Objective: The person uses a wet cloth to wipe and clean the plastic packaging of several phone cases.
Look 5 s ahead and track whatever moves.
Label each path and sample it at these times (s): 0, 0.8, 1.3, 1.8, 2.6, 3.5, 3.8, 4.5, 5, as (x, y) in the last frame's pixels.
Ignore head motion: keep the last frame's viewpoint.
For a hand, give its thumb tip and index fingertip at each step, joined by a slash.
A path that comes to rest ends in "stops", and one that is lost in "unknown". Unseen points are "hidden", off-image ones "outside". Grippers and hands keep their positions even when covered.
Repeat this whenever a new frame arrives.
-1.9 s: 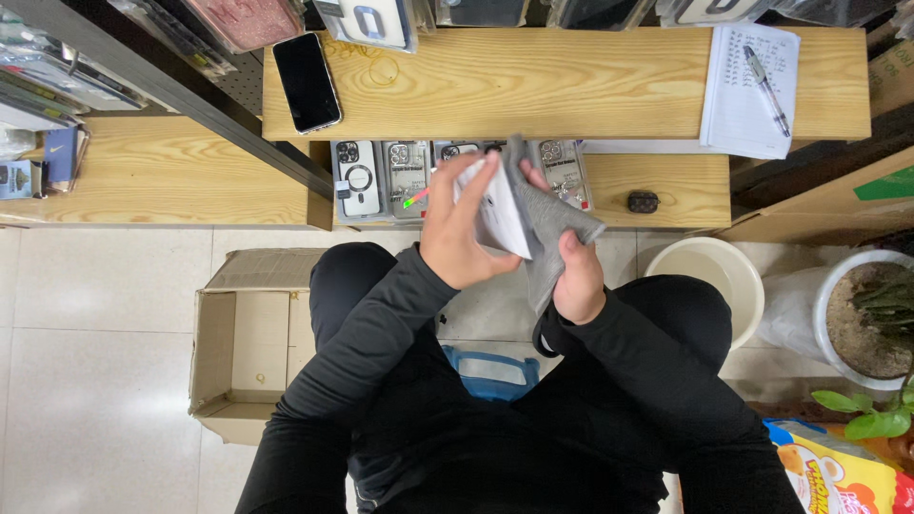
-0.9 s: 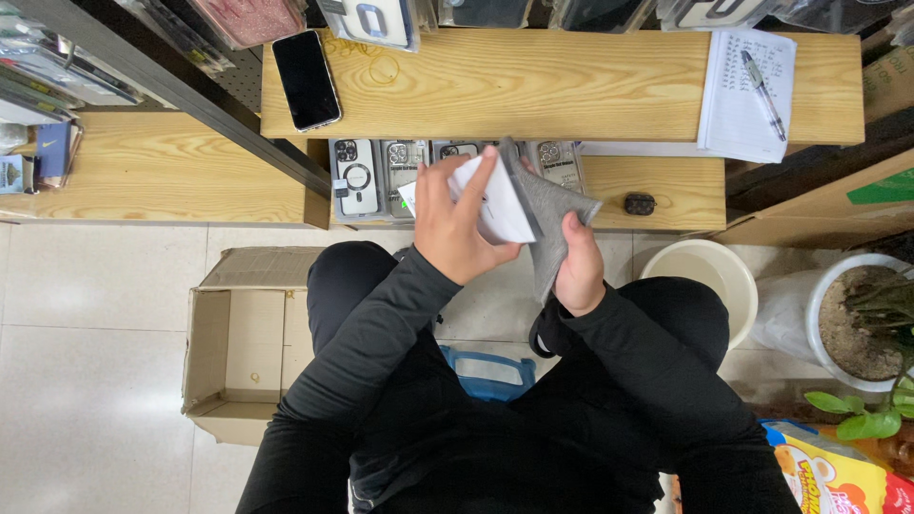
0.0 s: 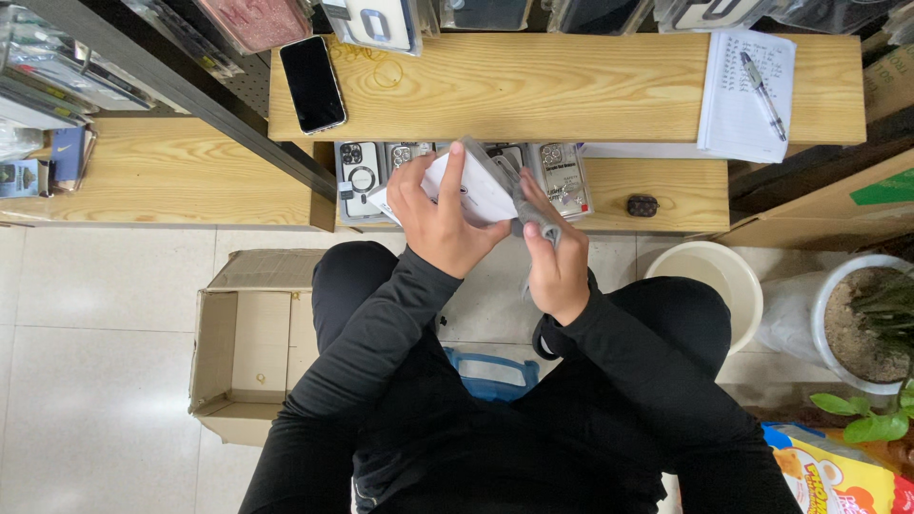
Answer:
gray cleaning cloth: (531, 217) (520, 193) (517, 194) (572, 210) (574, 225) (578, 196) (556, 208) (551, 182) (481, 224)
packaged blue-rimmed ring phone case: (464, 186) (466, 188) (473, 192) (481, 192) (509, 237) (503, 233) (488, 225) (476, 211) (482, 219)
left hand: (508, 211)/(460, 151) (508, 235)/(473, 147) (510, 240)/(479, 149) (514, 242)/(481, 149) (524, 308)/(523, 189) (493, 254)/(518, 170) (430, 193)/(483, 170) (424, 170)/(464, 151) (431, 174)/(485, 169)
right hand: (532, 228)/(521, 193) (514, 240)/(504, 196) (516, 242)/(502, 197) (610, 195)/(591, 191) (606, 216)/(551, 187) (620, 182)/(573, 148) (566, 210)/(538, 167) (556, 213)/(538, 169) (457, 299)/(432, 249)

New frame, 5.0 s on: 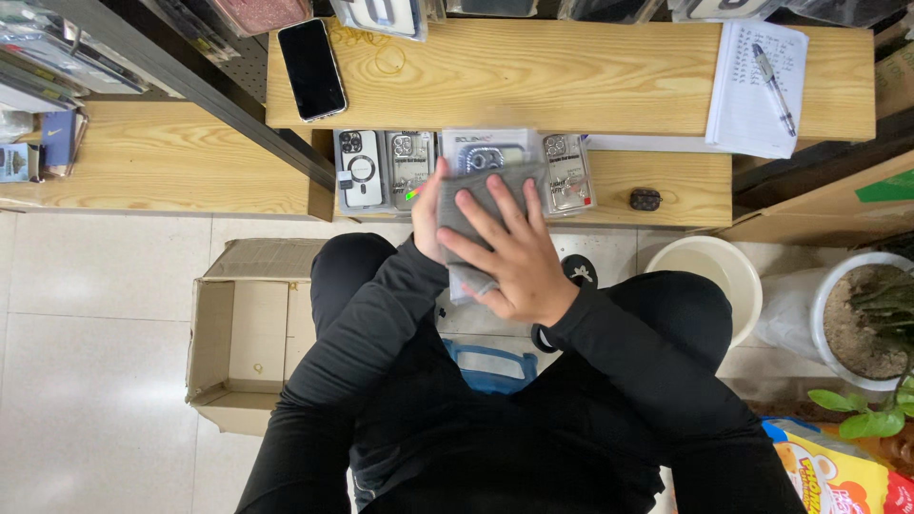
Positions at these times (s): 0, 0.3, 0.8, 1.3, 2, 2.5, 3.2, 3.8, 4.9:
gray cleaning cloth: (486, 217) (468, 259) (480, 221) (518, 240) (511, 192) (544, 236) (552, 195) (509, 195) (540, 237)
packaged blue-rimmed ring phone case: (486, 211) (427, 168) (437, 172) (431, 172) (433, 181) (460, 155) (453, 199) (500, 252) (506, 184)
left hand: (435, 164)/(489, 160) (357, 139)/(409, 107) (382, 148)/(418, 144) (353, 153)/(403, 146) (355, 160)/(400, 164) (375, 158)/(400, 121) (416, 169)/(442, 105) (475, 187)/(526, 185) (522, 264)/(485, 137)
right hand: (460, 293)/(435, 242) (465, 323)/(429, 286) (473, 291)/(454, 237) (540, 238)/(525, 203) (507, 239)/(502, 192) (555, 195)/(549, 185) (594, 202)/(593, 189) (483, 272)/(478, 209) (548, 258)/(532, 186)

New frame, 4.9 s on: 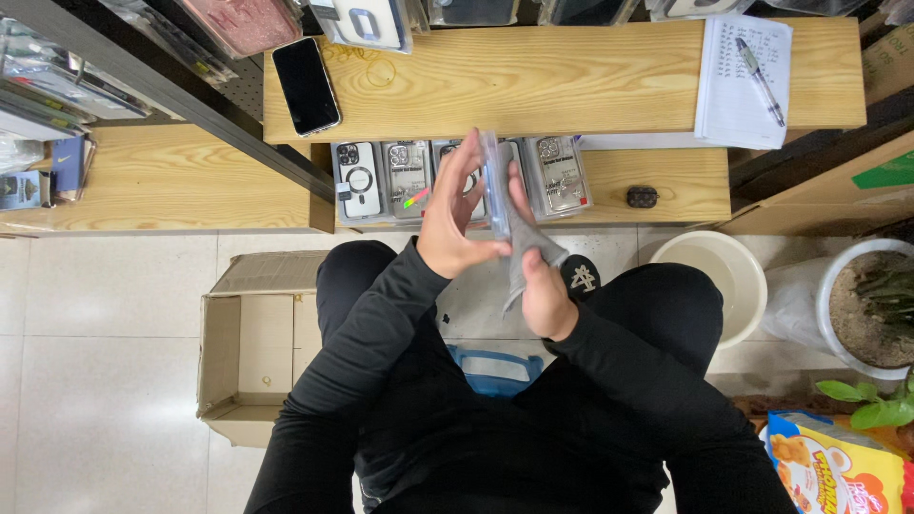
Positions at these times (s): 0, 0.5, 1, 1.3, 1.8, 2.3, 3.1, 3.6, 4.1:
gray cleaning cloth: (528, 236) (518, 207) (540, 171) (508, 189) (461, 285) (521, 257) (503, 272) (499, 196) (462, 265)
packaged blue-rimmed ring phone case: (494, 186) (490, 211) (481, 234) (493, 250) (441, 188) (412, 194) (397, 181) (496, 255) (463, 198)
left hand: (514, 263)/(472, 141) (484, 251)/(470, 143) (427, 183)/(470, 138) (459, 187)/(493, 161) (375, 146)/(433, 112) (334, 137)/(413, 107) (323, 142)/(375, 97) (465, 183)/(501, 158) (406, 157)/(442, 123)
right hand: (536, 256)/(518, 186) (519, 216)/(516, 171) (530, 230)/(517, 167) (470, 261)/(451, 208) (456, 360)/(416, 324) (554, 246)/(522, 228) (516, 289)/(481, 256) (480, 252)/(470, 185) (447, 326)/(415, 284)

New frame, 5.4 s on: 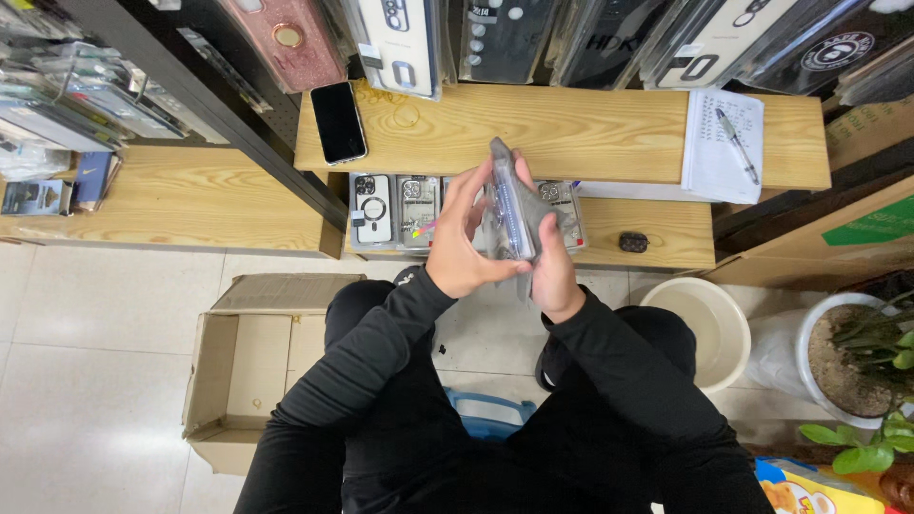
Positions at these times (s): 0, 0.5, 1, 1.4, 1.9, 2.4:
gray cleaning cloth: (531, 214) (506, 234) (533, 222) (510, 222) (525, 276) (541, 219)
packaged blue-rimmed ring phone case: (506, 208) (482, 165) (495, 180) (490, 178) (483, 180) (516, 143)
left hand: (534, 277)/(486, 163) (476, 223)/(428, 107) (527, 258)/(475, 145) (493, 225)/(455, 132) (487, 132)/(436, 133) (516, 146)/(497, 120)
right hand: (548, 220)/(517, 164) (533, 199)/(513, 196) (556, 204)/(512, 167) (516, 200)/(490, 207) (537, 231)/(515, 240) (561, 181)/(543, 190)

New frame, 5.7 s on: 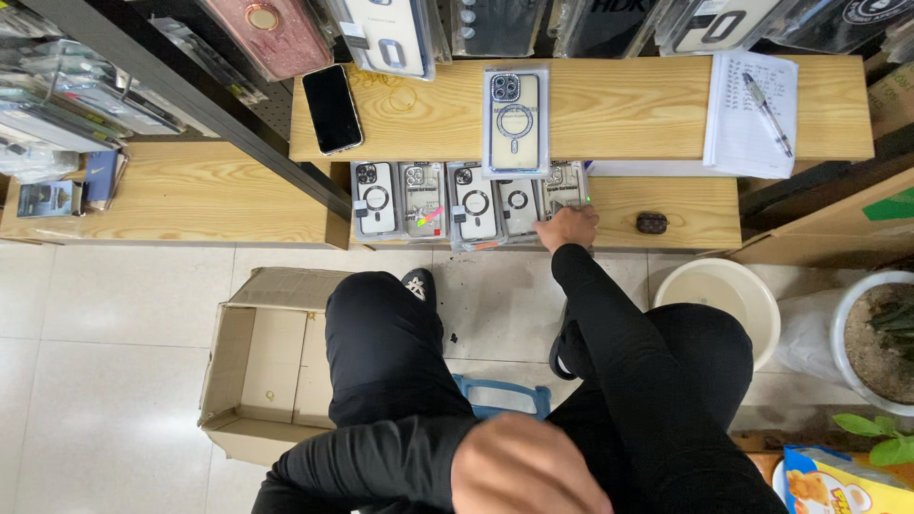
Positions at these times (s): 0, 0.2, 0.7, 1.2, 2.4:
gray cleaning cloth: hidden hidden (522, 284) (558, 205) (516, 195)
packaged silver phone case with lettering: (566, 190) (527, 211) (464, 215) (457, 232) (490, 257)
left hand: outside (475, 228)/(467, 250) (465, 181)/(466, 142) (412, 229)/(490, 156) (440, 191)/(499, 173)
right hand: (533, 220)/(573, 227) (514, 249)/(544, 254) (495, 250)/(492, 224) (609, 168)/(564, 163) (486, 278)/(491, 205)

